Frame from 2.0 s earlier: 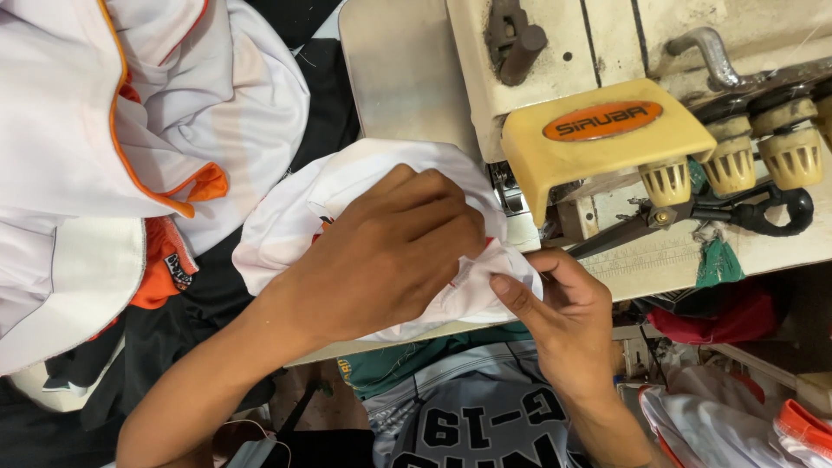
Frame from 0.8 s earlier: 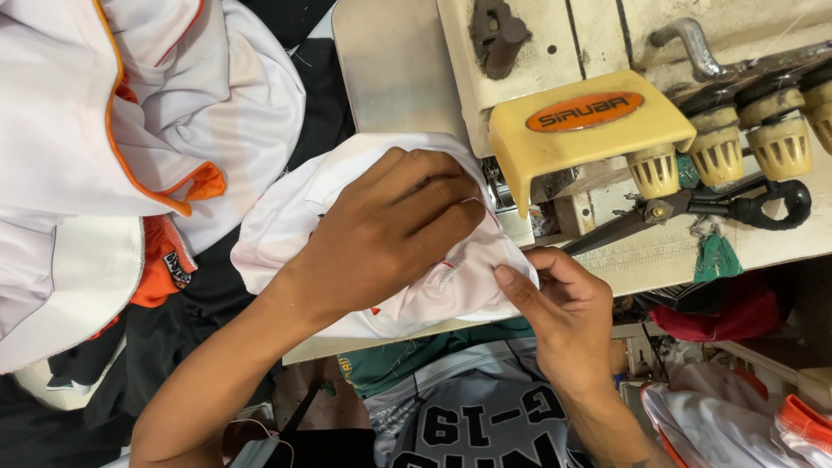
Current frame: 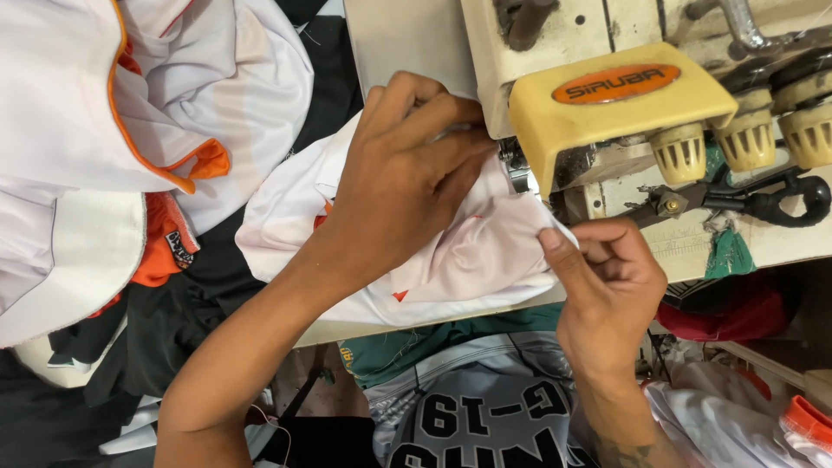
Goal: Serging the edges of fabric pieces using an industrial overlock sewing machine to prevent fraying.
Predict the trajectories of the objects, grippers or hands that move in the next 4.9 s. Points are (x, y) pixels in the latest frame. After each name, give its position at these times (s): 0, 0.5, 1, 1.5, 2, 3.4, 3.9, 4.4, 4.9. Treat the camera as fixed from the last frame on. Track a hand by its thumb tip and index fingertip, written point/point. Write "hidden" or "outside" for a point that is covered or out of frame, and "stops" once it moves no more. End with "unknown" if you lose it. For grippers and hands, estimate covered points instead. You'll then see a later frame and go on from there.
white jersey with orange panels: (397, 224) (393, 227) (392, 220) (392, 221) (389, 224) (354, 260) (359, 270) (361, 269) (346, 312)
left hand: (492, 142)/(490, 143) (480, 117)/(488, 121) (487, 107)/(487, 111) (486, 107)/(484, 109) (484, 99)/(485, 97) (497, 284)/(491, 244) (457, 244)/(472, 214) (472, 456)/(457, 391) (453, 416)/(447, 404)
right hand: (544, 238)/(566, 234) (554, 211)/(578, 218) (550, 214)/(573, 213) (546, 214)/(567, 210) (544, 207)/(557, 207) (564, 261)/(555, 237) (559, 337)/(557, 315) (537, 290)/(532, 224) (514, 343)/(490, 333)

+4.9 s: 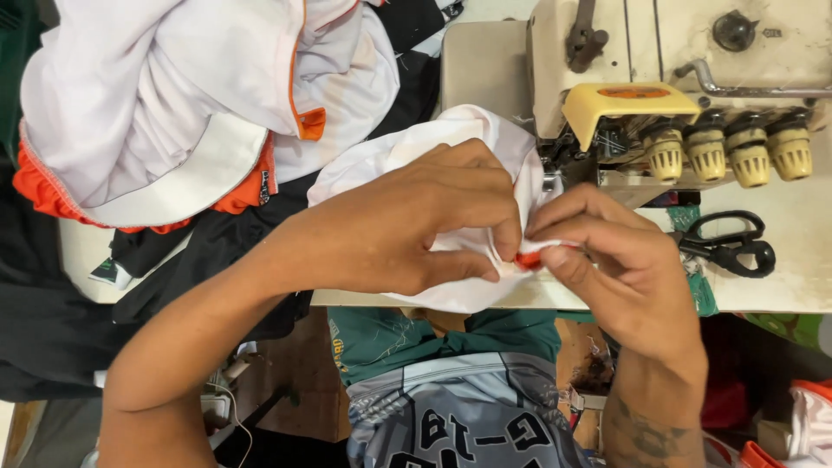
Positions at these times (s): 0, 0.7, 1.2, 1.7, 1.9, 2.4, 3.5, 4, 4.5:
white jersey with orange panels: (435, 208) (435, 209) (436, 212) (438, 206) (438, 209) (440, 208) (455, 207) (462, 196) (456, 200)
left hand: (505, 281)/(504, 268) (509, 256)/(527, 218) (517, 237)/(511, 214) (534, 220)/(528, 213) (537, 233)/(527, 214) (510, 213)/(511, 208) (537, 222)/(526, 223) (523, 207)/(534, 211) (509, 224)/(542, 216)
right hand: (548, 253)/(527, 255) (518, 262)/(544, 251) (518, 263)/(561, 249) (548, 237)/(562, 221) (535, 248)/(572, 235) (539, 262)/(563, 237) (588, 301)/(588, 298) (575, 303)/(569, 302) (581, 310)/(575, 308)

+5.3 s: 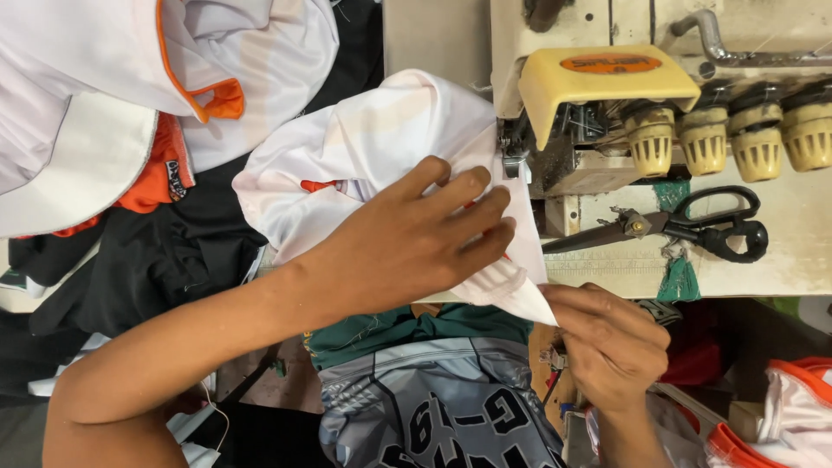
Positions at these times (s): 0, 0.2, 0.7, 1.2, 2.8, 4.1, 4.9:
white jersey with orange panels: (390, 186) (386, 183) (391, 175) (387, 155) (432, 170) (367, 152) (390, 157)
left hand: (475, 228)/(493, 220) (468, 203)/(486, 204) (470, 222)/(495, 215) (471, 185)/(487, 189) (423, 202)/(446, 174) (435, 286)/(426, 249) (494, 219)/(488, 230)
right hand: (554, 305)/(543, 305) (541, 289)/(527, 289) (557, 295)/(533, 298) (537, 260)/(501, 259) (510, 213)/(487, 208) (476, 237)/(470, 234) (496, 315)/(497, 306)

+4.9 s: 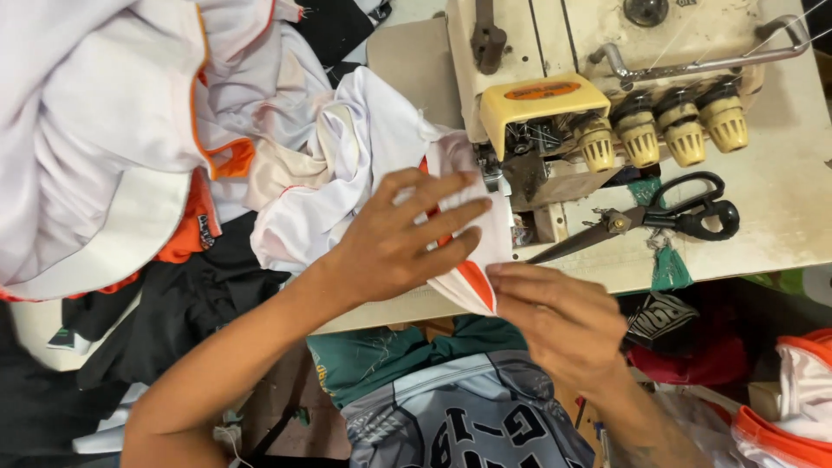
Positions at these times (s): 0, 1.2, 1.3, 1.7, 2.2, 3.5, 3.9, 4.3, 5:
white jersey with orange panels: (380, 185) (367, 161) (372, 159) (371, 177) (368, 184) (361, 202) (360, 207) (349, 212) (356, 211)
left hand: (476, 227)/(471, 236) (427, 193)/(461, 169) (414, 238)/(406, 179) (456, 287)/(433, 249) (424, 235)/(392, 221) (334, 204)/(392, 157) (388, 174)/(410, 154) (394, 163)/(432, 136) (378, 225)/(340, 211)
right hand: (490, 312)/(490, 303) (499, 234)/(498, 234) (502, 227)/(497, 228) (486, 225)/(487, 220) (476, 232)/(484, 224) (499, 226)/(491, 222) (488, 252)/(485, 229) (435, 285)/(465, 267) (464, 277)/(475, 255)

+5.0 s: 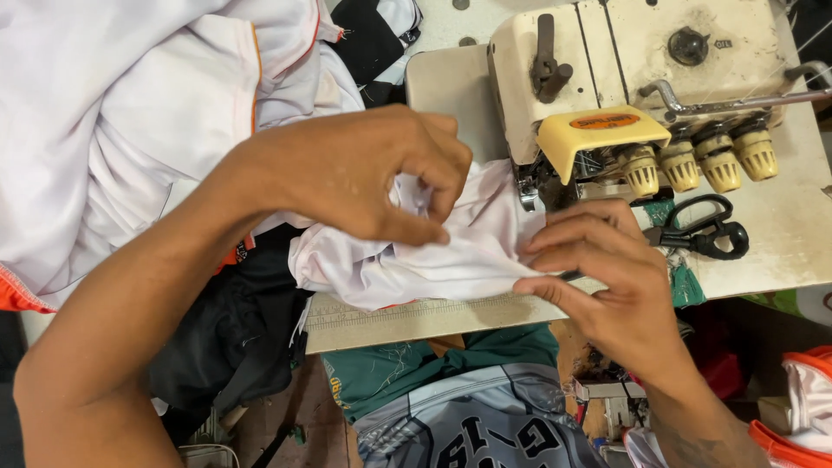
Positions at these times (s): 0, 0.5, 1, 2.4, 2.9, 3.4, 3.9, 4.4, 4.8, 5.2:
white jersey with orange panels: (413, 227) (418, 207) (420, 216) (411, 199) (413, 206) (411, 233) (402, 230) (424, 230) (428, 225) (413, 213)
left hand: (441, 242)/(408, 228) (463, 325)/(430, 305) (467, 254)/(539, 222) (504, 275)/(516, 198) (464, 217)/(446, 189) (426, 241)/(415, 213) (530, 342)/(479, 262) (494, 264)/(515, 253) (515, 282)/(517, 255) (497, 279)/(508, 213)
right hand: (513, 293)/(524, 272) (507, 264)/(509, 223) (543, 293)/(541, 286) (546, 257)/(542, 253) (539, 257)/(535, 248) (525, 268)/(521, 254) (522, 248)/(508, 253) (546, 314)/(526, 308) (552, 308)/(538, 308) (553, 270)/(546, 266)

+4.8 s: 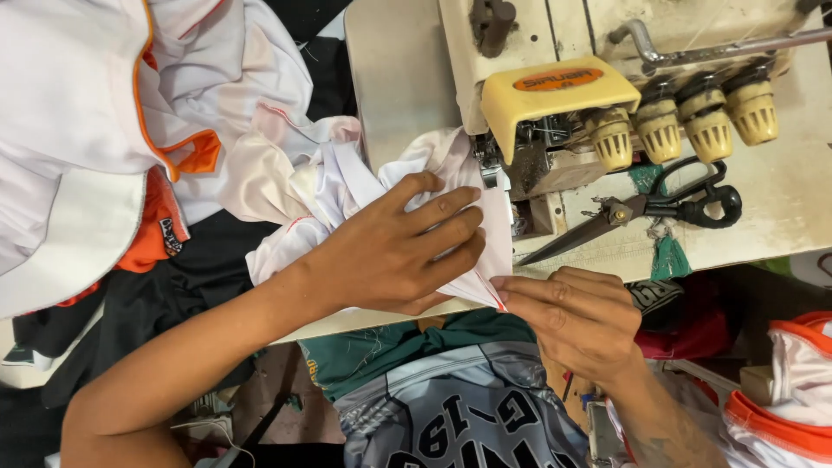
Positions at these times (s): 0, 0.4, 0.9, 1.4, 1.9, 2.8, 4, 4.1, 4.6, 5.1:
white jersey with orange panels: (370, 208) (358, 193) (350, 201) (360, 230) (355, 188) (366, 206) (377, 207) (376, 211) (364, 198) (358, 184)
left hand: (471, 269)/(474, 238) (457, 262)/(465, 189) (419, 238)/(396, 204) (452, 336)/(432, 218) (375, 312)/(441, 248) (482, 310)/(481, 242) (496, 317)/(479, 324) (527, 313)/(489, 314) (484, 244)/(487, 241) (453, 235)/(473, 180)
right hand: (512, 297)/(496, 297) (518, 250)/(509, 247) (497, 220)/(493, 213) (495, 293)/(487, 292) (492, 313)/(477, 315) (544, 306)/(519, 311) (533, 241)/(519, 212) (511, 255)/(497, 255) (525, 267)/(517, 269) (503, 226)/(508, 209)

